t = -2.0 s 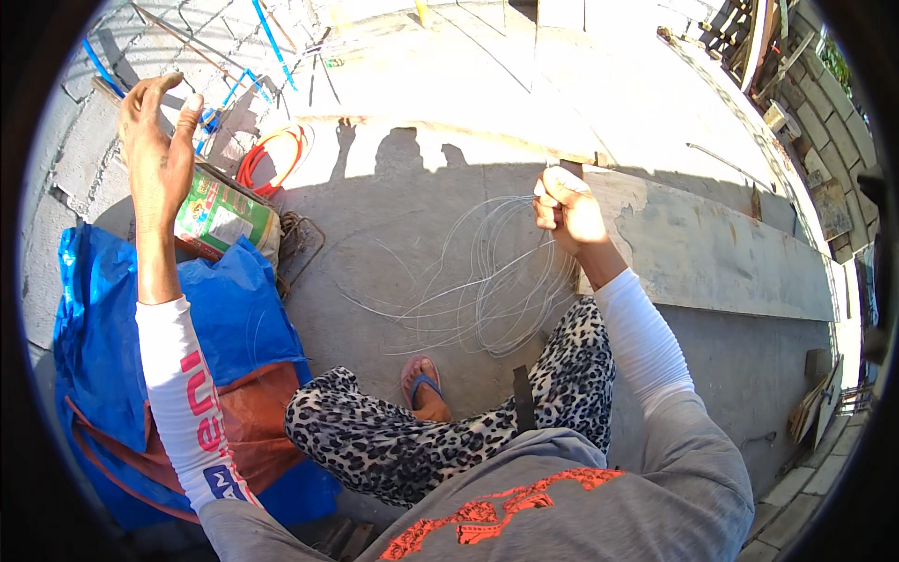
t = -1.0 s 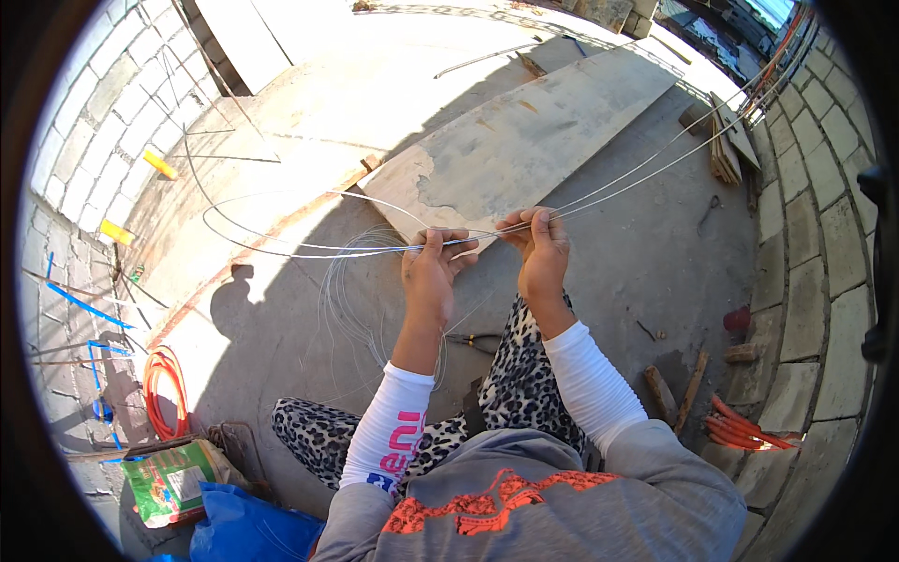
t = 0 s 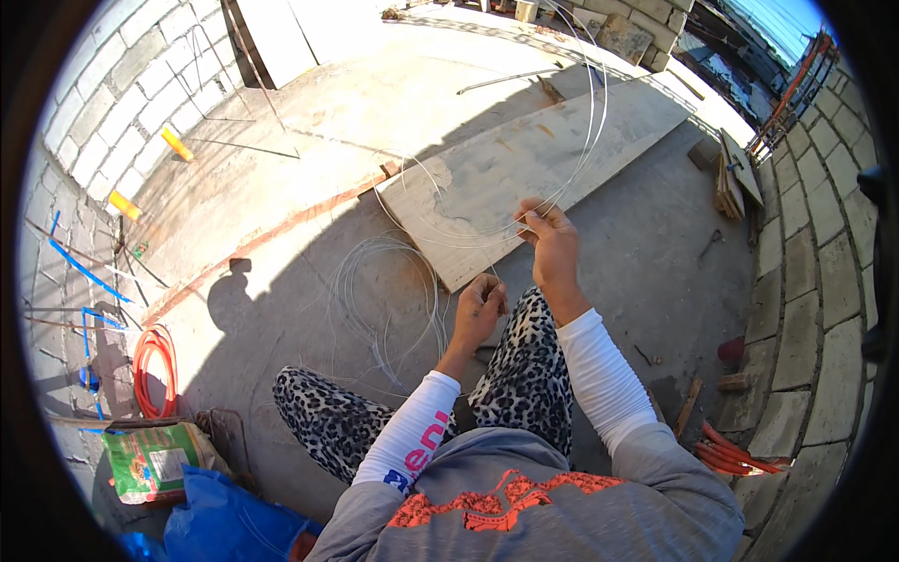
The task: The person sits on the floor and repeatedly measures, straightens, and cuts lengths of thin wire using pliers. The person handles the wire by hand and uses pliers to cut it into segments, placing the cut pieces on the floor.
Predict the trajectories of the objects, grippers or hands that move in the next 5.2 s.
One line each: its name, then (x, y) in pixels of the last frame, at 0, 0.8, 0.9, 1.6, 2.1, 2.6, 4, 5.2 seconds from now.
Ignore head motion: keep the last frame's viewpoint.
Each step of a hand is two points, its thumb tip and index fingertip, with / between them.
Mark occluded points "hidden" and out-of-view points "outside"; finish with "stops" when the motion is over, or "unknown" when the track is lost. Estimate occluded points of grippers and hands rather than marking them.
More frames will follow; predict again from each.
black and yellow pliers: (471, 352) (471, 352) (471, 352) (471, 352) (471, 352) (471, 352) (471, 352) (475, 331)
length of thin silver wire: (523, 225) (532, 217) (521, 214) (455, 323) (383, 380) (348, 238) (275, 220) (286, 240)
left hand: (503, 285)/(503, 293) (503, 322)/(496, 326) (509, 330)/(502, 332) (374, 284)/(407, 282) (330, 299)/(351, 321) (280, 285)/(286, 319) (167, 254)/(170, 286) (297, 231)/(298, 224)
right hand: (532, 211)/(525, 203) (536, 209)/(533, 205) (528, 208)/(525, 205) (490, 326)/(489, 318) (433, 405)/(429, 394) (509, 143)/(454, 162) (394, 242)/(384, 274) (485, 350)/(490, 337)

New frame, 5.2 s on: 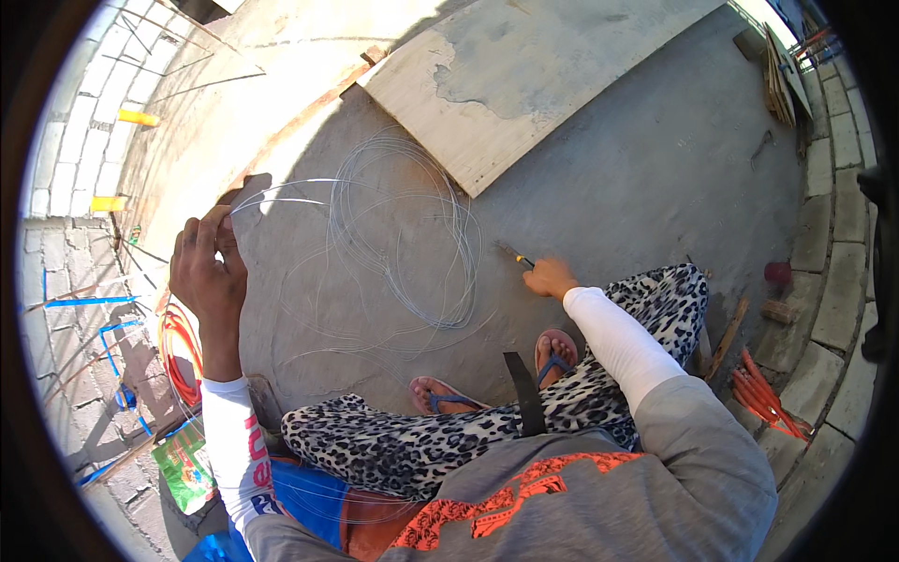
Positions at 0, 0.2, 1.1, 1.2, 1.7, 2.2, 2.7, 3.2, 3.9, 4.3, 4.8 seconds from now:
black and yellow pliers: (521, 259) (552, 229) (472, 410) (441, 385) (407, 334) (411, 296) (478, 314) (529, 294) (540, 266) stops
length of thin silver wire: (239, 207) (218, 206) (149, 200) (149, 201) (166, 204) (226, 198) (54, 318) (155, 387) (246, 421) stops
length of thin silver wire: hidden hidden hidden hidden hidden hidden hidden hidden hidden (447, 226) (510, 258)
left hand: (226, 217)/(225, 204) (194, 228)/(191, 213) (56, 297)/(64, 300) (60, 297)/(73, 308) (80, 312)/(88, 329) (159, 281)/(151, 304) unknown
right hand: (535, 280)/(539, 260) (551, 258)/(563, 244) (485, 470)/(443, 436) (470, 464)/(410, 418) (429, 424)/(371, 341) (396, 354)/(365, 322) (488, 355)/(477, 336) (531, 334)/(533, 316) (481, 256)/(491, 247) (441, 204)/(444, 207) (501, 168)/(502, 172)

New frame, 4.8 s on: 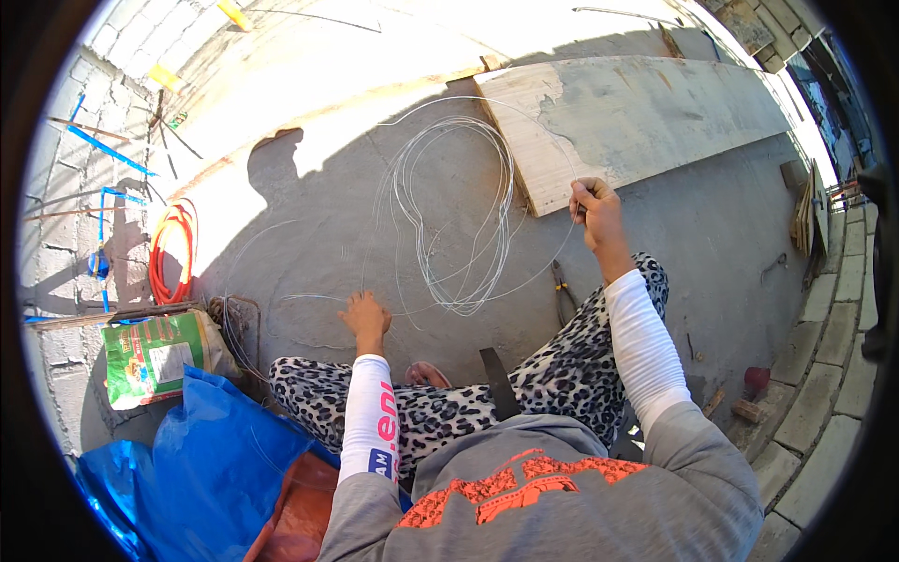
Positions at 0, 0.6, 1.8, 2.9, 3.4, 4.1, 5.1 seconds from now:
length of thin silver wire: (555, 256) (535, 291) (478, 311) (333, 171) (249, 226) (303, 235) (506, 396)
left hand: (375, 313)/(367, 298) (436, 320)/(433, 309) (366, 276)/(374, 281) (319, 181)/(348, 199) (197, 147)/(197, 150) (198, 191)/(220, 187) (434, 299)/(437, 272)
right hand: (575, 184)/(574, 187) (588, 206)/(587, 209) (585, 231)/(593, 226) (421, 235)/(422, 190) (409, 325)/(406, 293) (429, 283)/(429, 286) (705, 381)/(706, 374)

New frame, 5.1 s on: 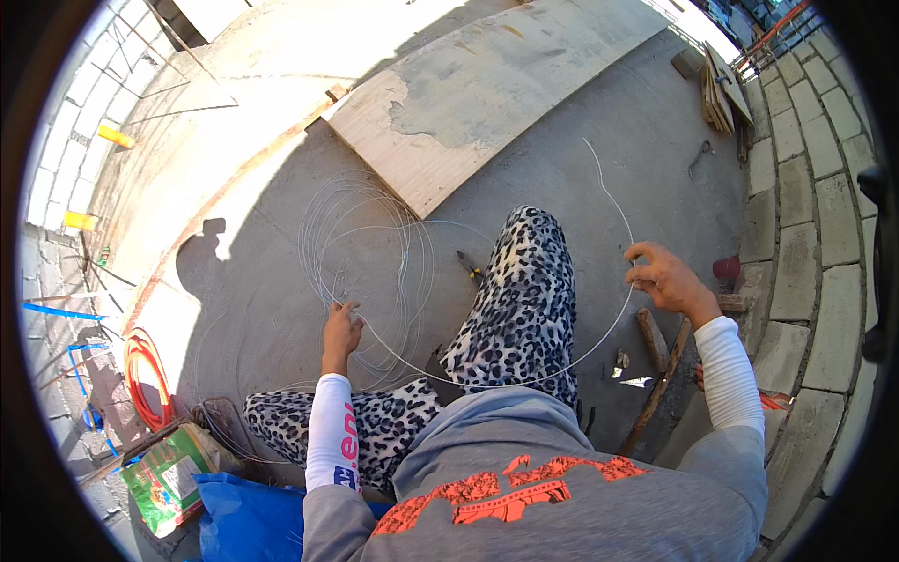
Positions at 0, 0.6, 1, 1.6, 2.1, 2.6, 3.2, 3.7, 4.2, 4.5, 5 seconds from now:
length of thin silver wire: (449, 382) (451, 372) (474, 368) (447, 384) (453, 293) (472, 365) (440, 295) (375, 319) (399, 282) (381, 205) (367, 266)
left hand: (362, 323)/(354, 299) (405, 338)/(402, 321) (398, 342)/(388, 334) (381, 345)/(380, 333) (347, 307)/(355, 287) (375, 365)/(380, 358) (300, 321)/(292, 318) (260, 269)/(256, 260) (284, 257)/(282, 238) (265, 242)/(266, 238) (262, 248)/(262, 247)
right hand: (637, 288)/(634, 282) (670, 282)/(667, 276) (683, 271)/(681, 268) (664, 282)/(662, 278) (673, 292)/(673, 292) (698, 258)/(697, 255) (665, 195)/(665, 187) (564, 196)/(565, 182) (624, 218)/(622, 211) (621, 196)/(624, 210) (563, 192)/(563, 196)

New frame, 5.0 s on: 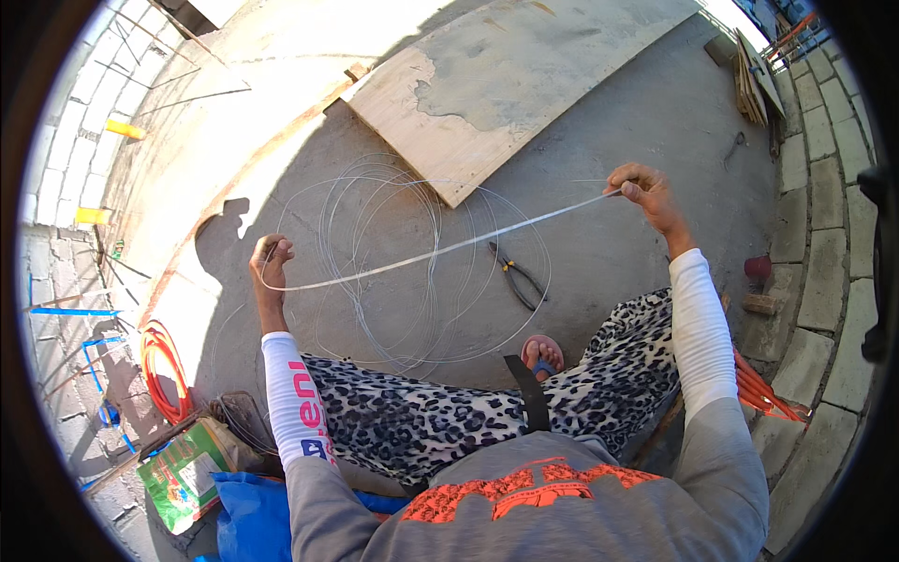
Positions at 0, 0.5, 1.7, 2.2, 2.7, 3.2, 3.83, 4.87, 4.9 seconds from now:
length of thin silver wire: (407, 261) (476, 342) (449, 39) (423, 95) (389, 146) (379, 71) (476, 93) (240, 424) (229, 433)
left hand: (285, 240)/(285, 238) (371, 310)/(363, 293) (251, 199)/(260, 206) (266, 234)/(274, 244) (272, 229)/(267, 236) (288, 100)/(288, 92) (400, 66)/(392, 72) (113, 389)/(123, 399) (95, 404)/(99, 419)
right hand: (623, 186)/(621, 190) (695, 237)/(697, 231) (621, 174)/(617, 196) (565, 218)/(561, 236) (513, 265)/(529, 266) (427, 109)/(419, 73) (554, 118)/(518, 165) (338, 408)/(350, 404) (342, 418)/(351, 410)

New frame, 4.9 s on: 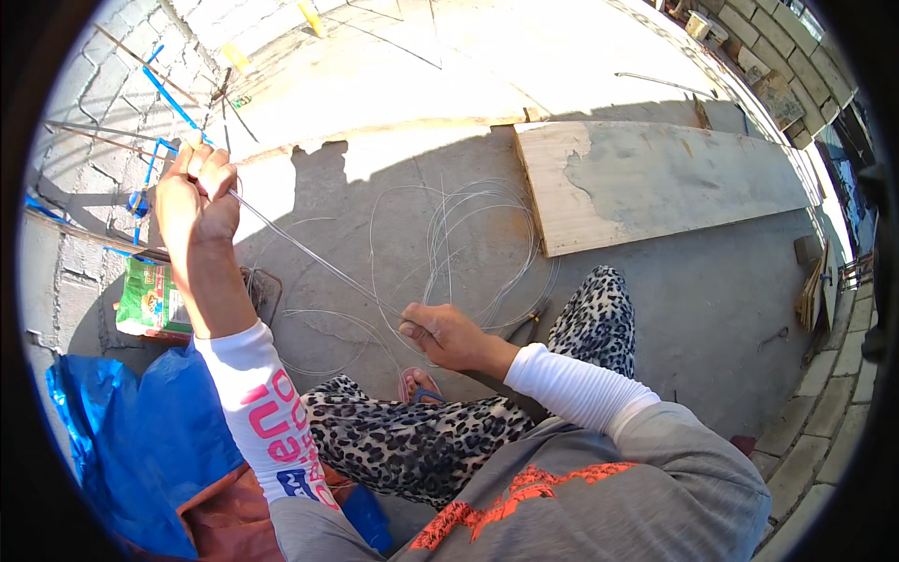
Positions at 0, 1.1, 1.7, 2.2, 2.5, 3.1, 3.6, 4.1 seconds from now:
length of thin silver wire: (316, 257) (529, 22) (613, 111) (582, 230) (603, 241) (505, 265) (407, 313) (316, 204)
left hand: (213, 145)/(210, 154) (371, 46)/(366, 16) (260, 61)/(244, 48) (543, 260)/(526, 270) (536, 262)/(524, 261) (432, 260)/(411, 269) (350, 221)/(370, 226) (310, 201)/(318, 218)
right hand: (405, 317)/(410, 319) (648, 79)/(652, 116) (624, 140)/(625, 160) (655, 147)/(654, 155) (679, 158)/(681, 167) (619, 246)/(607, 259) (485, 329)/(479, 337) (506, 325)/(537, 318)

